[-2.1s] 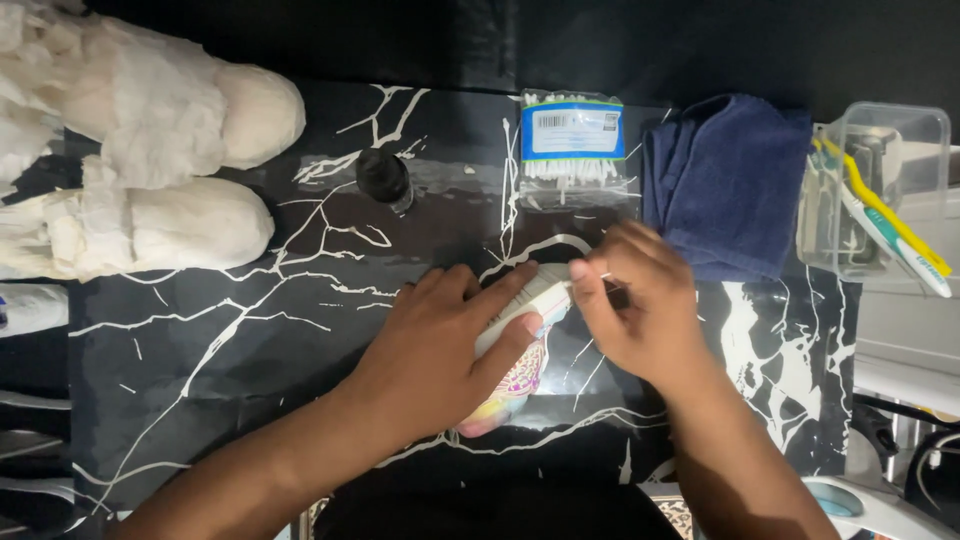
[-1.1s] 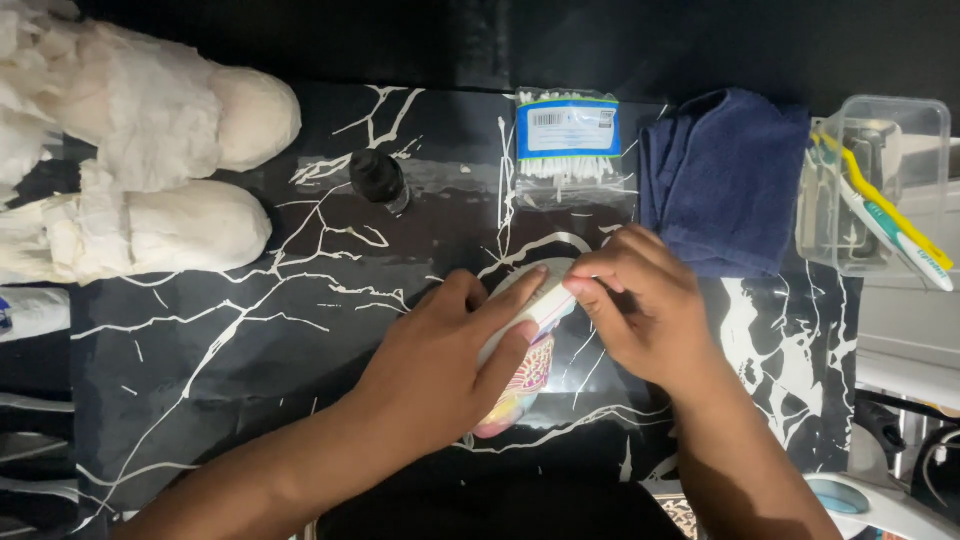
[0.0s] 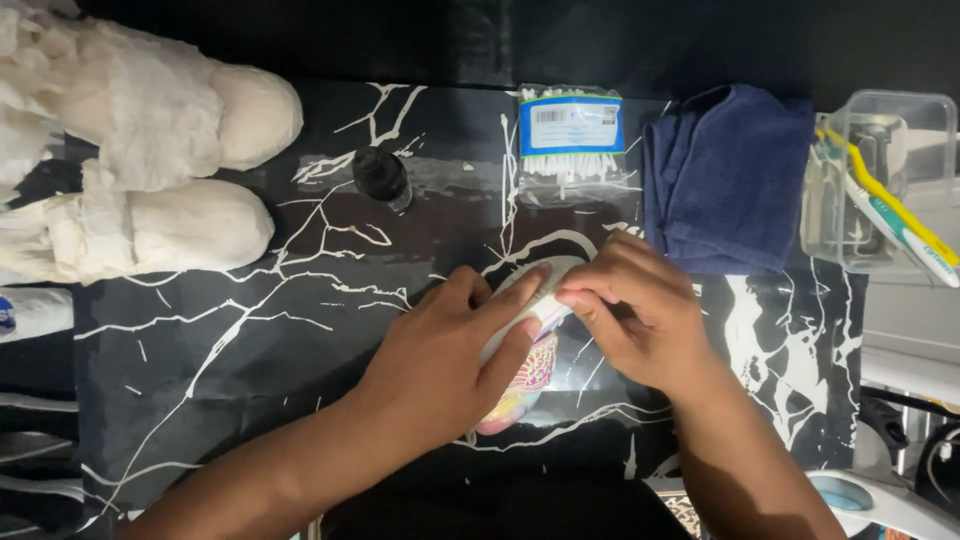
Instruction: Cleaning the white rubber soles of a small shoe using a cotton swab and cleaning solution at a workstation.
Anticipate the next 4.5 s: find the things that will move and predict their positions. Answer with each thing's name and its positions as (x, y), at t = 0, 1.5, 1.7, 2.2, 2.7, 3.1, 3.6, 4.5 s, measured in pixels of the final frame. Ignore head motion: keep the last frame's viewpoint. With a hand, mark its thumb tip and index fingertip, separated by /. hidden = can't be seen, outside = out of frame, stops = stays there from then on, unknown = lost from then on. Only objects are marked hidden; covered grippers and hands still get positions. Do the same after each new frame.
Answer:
small rainbow sneaker with white sole: (526, 345) (528, 347) (527, 346) (527, 346) (535, 342) (535, 355) (543, 372) (539, 369)
white cotton swab: (579, 295) (589, 284) (582, 290) (581, 287) (624, 252) (623, 252) (605, 297) (589, 306)
left hand: (528, 332)/(541, 270) (529, 332)/(542, 270) (527, 333)/(540, 272) (528, 331)/(542, 270) (519, 348)/(534, 252) (534, 375)/(550, 246) (548, 389)/(570, 261) (548, 388)/(570, 260)
right hand: (561, 294)/(560, 291) (571, 292)/(573, 289) (562, 299)/(564, 299) (565, 298)/(580, 304) (617, 251)/(612, 252) (610, 253)/(614, 243) (589, 301)/(594, 306) (569, 312)/(580, 320)

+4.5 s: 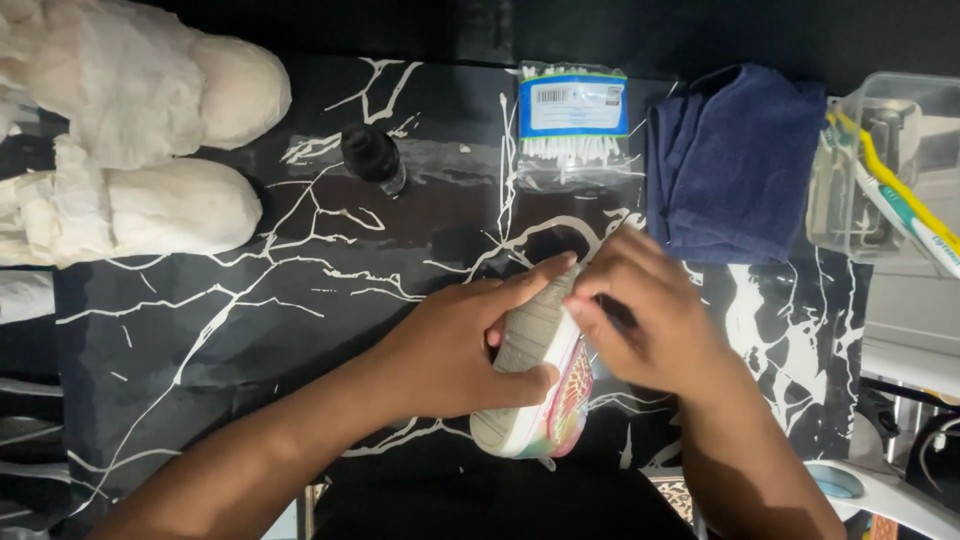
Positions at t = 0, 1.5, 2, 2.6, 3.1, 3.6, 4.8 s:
white cotton swab: (590, 297) (585, 324) (601, 265) (595, 292) (595, 271) (598, 291) (609, 249)
right hand: (569, 303)/(580, 311) (567, 326)/(579, 335) (582, 272)/(601, 280) (574, 291)/(590, 309) (581, 270)/(597, 285) (574, 290)/(596, 311) (587, 250)/(593, 264)

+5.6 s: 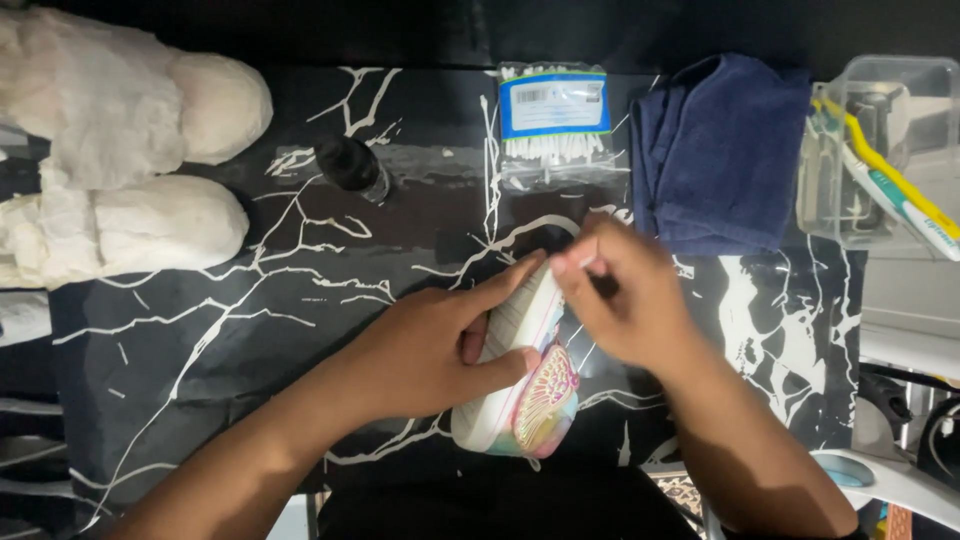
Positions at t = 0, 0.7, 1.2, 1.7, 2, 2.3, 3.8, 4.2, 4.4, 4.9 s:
small rainbow sneaker with white sole: (521, 359) (520, 359) (519, 360) (518, 363) (511, 363) (504, 364) (553, 275) stops
white cotton swab: (579, 262) (577, 264) (580, 259) (596, 235) (624, 203) (612, 213) (696, 191) (663, 199) (668, 196) (692, 175)
left hand: (533, 360)/(542, 251) (533, 359)/(541, 251) (532, 361)/(543, 251) (526, 363)/(544, 254) (522, 360)/(532, 264) (510, 373)/(513, 253) (534, 347)/(485, 285) (528, 353)/(488, 280) (547, 432)/(491, 282) (375, 192)/(341, 116)
right hand: (556, 265)/(568, 286) (556, 268)/(570, 284) (556, 254)/(578, 274) (585, 235)/(582, 237) (620, 200)/(606, 196) (623, 199)/(611, 201) (716, 173)/(698, 185) (674, 185)/(661, 196) (681, 182)/(667, 193) (694, 178)/(692, 177)

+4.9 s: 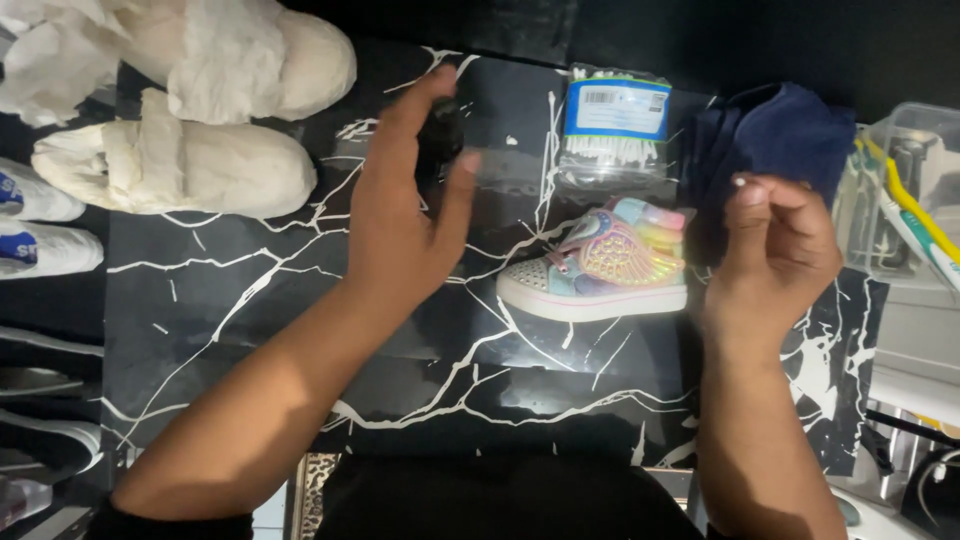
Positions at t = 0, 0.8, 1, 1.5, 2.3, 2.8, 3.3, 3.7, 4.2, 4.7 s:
white cotton swab: (750, 185) (764, 186) (735, 206) (672, 266) (631, 300) (627, 304) (669, 273) (730, 239) (742, 207) (728, 201)
small black spray bottle: (438, 141) (510, 244) (525, 253) (545, 289) (552, 321) (552, 323) (460, 188) (420, 163) (417, 174) (417, 174)
left hand: (465, 156)/(445, 81) (540, 267)/(551, 183) (552, 267)/(575, 190) (574, 304)/(613, 244) (579, 331)/(616, 278) (577, 333)/(611, 281) (484, 200)/(482, 129) (461, 155)/(431, 111) (574, 330)/(552, 289) (576, 310)/(582, 193)
right hand: (752, 187)/(749, 187) (772, 189)/(759, 194) (739, 204)/(733, 206) (668, 265)/(664, 267) (614, 306)/(624, 295) (614, 307)/(618, 299) (666, 274)/(669, 277) (732, 241)/(729, 242) (751, 211)/(737, 221) (720, 209)/(715, 204)

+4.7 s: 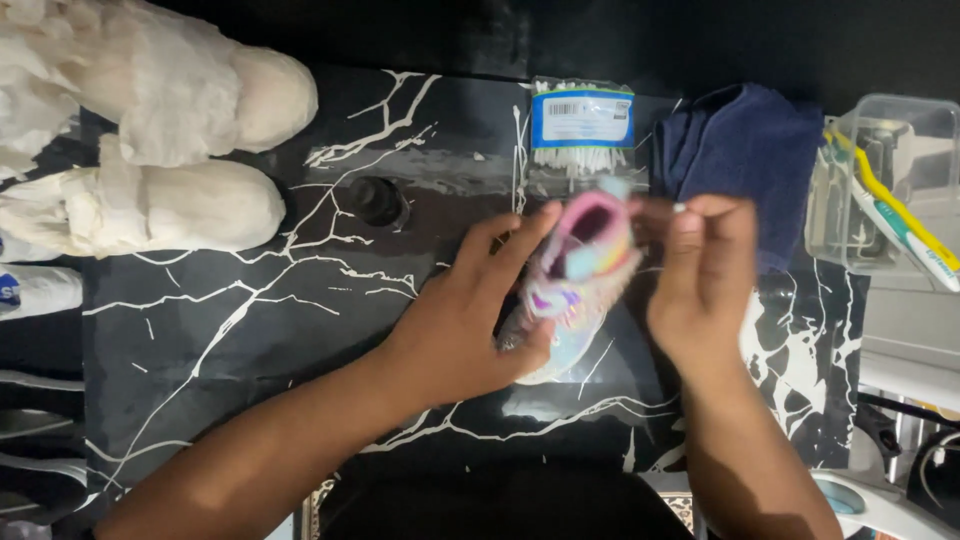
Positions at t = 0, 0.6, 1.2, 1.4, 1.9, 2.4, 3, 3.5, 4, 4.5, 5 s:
small rainbow sneaker with white sole: (573, 288) (538, 265) stops
white cotton swab: (689, 210) (620, 294) (570, 341) (579, 337) (592, 310) (571, 342) (567, 358) (578, 343) (566, 360) (584, 341) (590, 311)
left hand: (548, 326)/(545, 210) (534, 286)/(572, 253) (544, 289)/(571, 245) stops
right hand: (681, 219)/(677, 214) (602, 306)/(601, 301) (553, 344)/(559, 339) (563, 337)/(566, 334) (585, 314)/(580, 317) (554, 352)/(557, 343) (543, 363)/(554, 364) (561, 340)/(567, 336) (545, 367)/(557, 366) (561, 339)/(564, 339) (576, 321)/(571, 311)

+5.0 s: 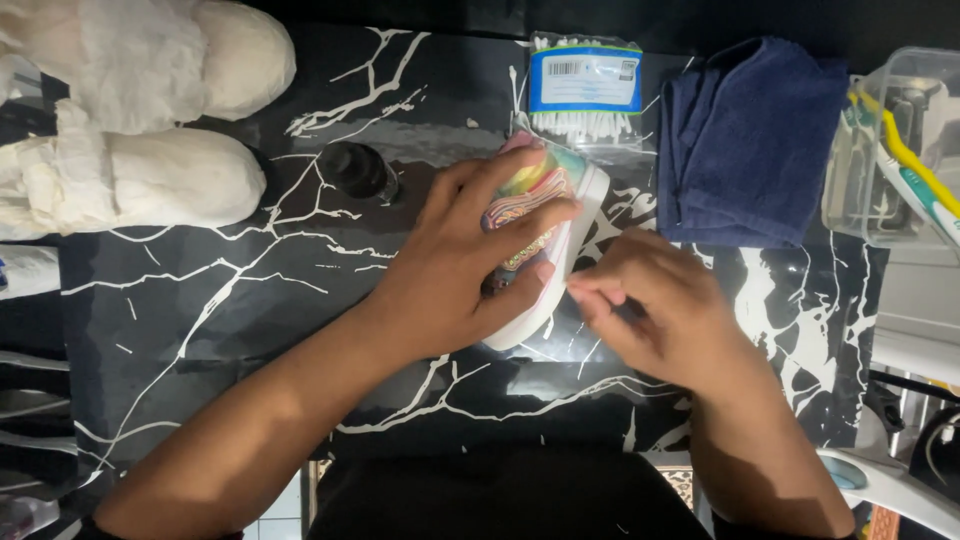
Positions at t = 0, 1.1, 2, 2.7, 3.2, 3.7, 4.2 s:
white cotton swab: (591, 287) (588, 309) (597, 254) (606, 259) (630, 220) (612, 248) (639, 182)
right hand: (576, 298)/(571, 287) (562, 315)/(565, 320) (581, 258)/(584, 252) (578, 266)/(581, 257) (607, 219)/(603, 211) (589, 254)/(585, 245) (632, 174)/(626, 180)

